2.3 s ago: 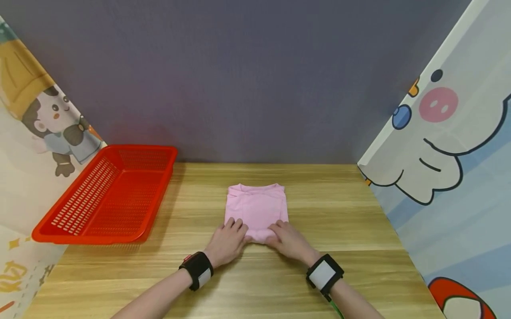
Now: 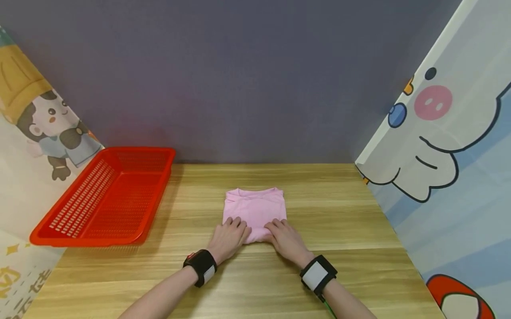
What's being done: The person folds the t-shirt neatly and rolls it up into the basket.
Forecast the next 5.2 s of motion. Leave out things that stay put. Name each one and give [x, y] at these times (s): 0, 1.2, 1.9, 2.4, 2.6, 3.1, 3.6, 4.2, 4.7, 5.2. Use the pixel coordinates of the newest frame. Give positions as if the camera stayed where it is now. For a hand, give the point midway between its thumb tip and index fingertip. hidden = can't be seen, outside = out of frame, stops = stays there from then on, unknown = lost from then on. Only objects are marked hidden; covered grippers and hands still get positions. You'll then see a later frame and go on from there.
left hand: [247, 232] [248, 228] [248, 222] [247, 219] [247, 218] [248, 222] stops
right hand: [266, 235] [264, 227] [265, 221] stops

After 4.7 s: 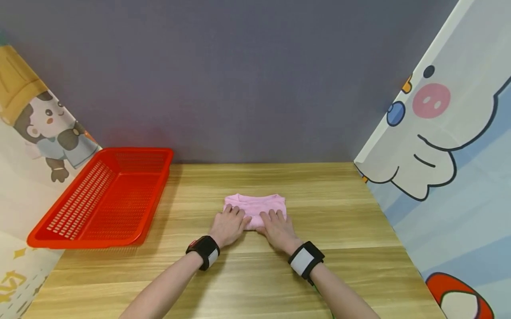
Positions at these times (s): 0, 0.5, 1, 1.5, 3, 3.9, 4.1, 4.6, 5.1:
right hand: [261, 225] [261, 222] [260, 219] [261, 216] [259, 216] [257, 215] [260, 212] stops

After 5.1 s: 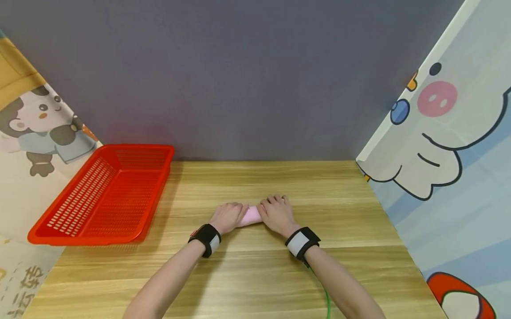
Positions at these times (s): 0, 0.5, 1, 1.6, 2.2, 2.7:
pink t-shirt: [252, 215] [252, 218] [252, 221] [253, 221] [236, 214] [221, 198]
left hand: [245, 214] [246, 217] [248, 222] [248, 222] [238, 217] [222, 202]
right hand: [261, 207] [258, 208] [274, 201] [265, 199] [249, 186] [234, 177]

